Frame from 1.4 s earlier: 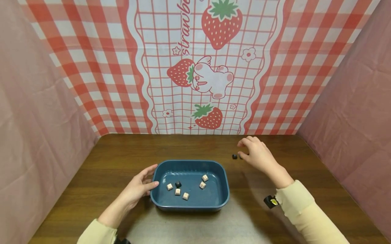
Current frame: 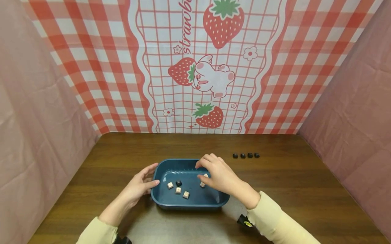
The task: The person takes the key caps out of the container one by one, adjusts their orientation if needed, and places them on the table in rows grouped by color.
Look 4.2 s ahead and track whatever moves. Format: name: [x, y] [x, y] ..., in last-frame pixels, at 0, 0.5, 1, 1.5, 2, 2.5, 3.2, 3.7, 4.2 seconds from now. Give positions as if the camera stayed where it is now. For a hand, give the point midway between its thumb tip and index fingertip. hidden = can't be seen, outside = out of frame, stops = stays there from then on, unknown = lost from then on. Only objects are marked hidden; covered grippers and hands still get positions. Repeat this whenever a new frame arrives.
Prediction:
black key cap: [179, 183] [179, 183] [179, 183] [179, 183] [179, 184] [184, 186] [189, 183] [198, 176] [214, 161]
right hand: [200, 173] [190, 179] [187, 181] [183, 184] [184, 185] [187, 187] [191, 183] [201, 177] [215, 163]

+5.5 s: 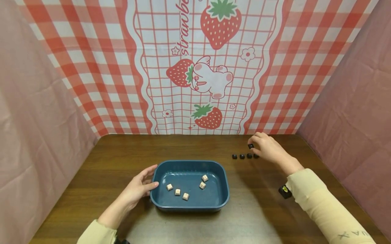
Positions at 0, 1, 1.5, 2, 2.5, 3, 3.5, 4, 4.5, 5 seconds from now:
black key cap: [251, 146] [264, 152] [264, 155] [263, 155] hidden hidden hidden [264, 155] stops
right hand: [252, 147] [266, 153] [266, 155] [265, 154] [260, 150] [251, 148] [236, 150] [217, 158] [201, 172] [191, 185]

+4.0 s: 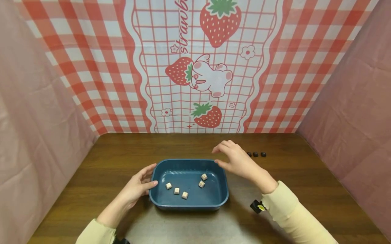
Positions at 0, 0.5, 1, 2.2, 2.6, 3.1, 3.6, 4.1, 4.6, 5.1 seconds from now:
white key cap: [185, 195] [185, 195] [185, 195] [185, 195] [187, 191] [195, 181] [206, 169] [220, 158] [233, 152] [237, 156]
right hand: [217, 158] [201, 171] [190, 184] [188, 194] [191, 191] [199, 181] [210, 169] [224, 158] [237, 154] [242, 157]

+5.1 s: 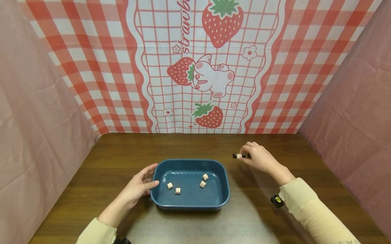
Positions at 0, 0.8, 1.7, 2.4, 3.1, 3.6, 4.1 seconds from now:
right hand: [243, 157] [240, 162] [240, 159] [231, 157] [217, 167] [208, 174] [204, 182]

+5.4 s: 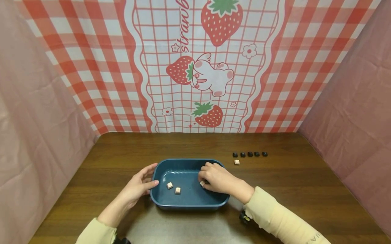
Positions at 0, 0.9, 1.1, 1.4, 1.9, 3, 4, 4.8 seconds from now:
white key cap: [202, 183] [211, 170] [214, 165] [224, 158] [236, 154] [243, 159] [245, 162] hidden
right hand: [205, 182] [214, 171] [217, 166] [226, 158] [238, 154] [246, 159] [248, 160] [240, 156]

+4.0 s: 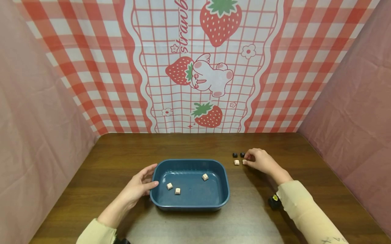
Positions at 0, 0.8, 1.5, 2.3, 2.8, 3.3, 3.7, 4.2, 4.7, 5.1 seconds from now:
white key cap: [205, 177] [205, 177] [205, 177] [205, 177] [204, 177] [205, 178] [205, 178] [206, 175] [212, 169] [221, 162]
right hand: [248, 160] [240, 157] [219, 165] [207, 175] [209, 176] [209, 175] [209, 176] [210, 174] [216, 168] [226, 161]

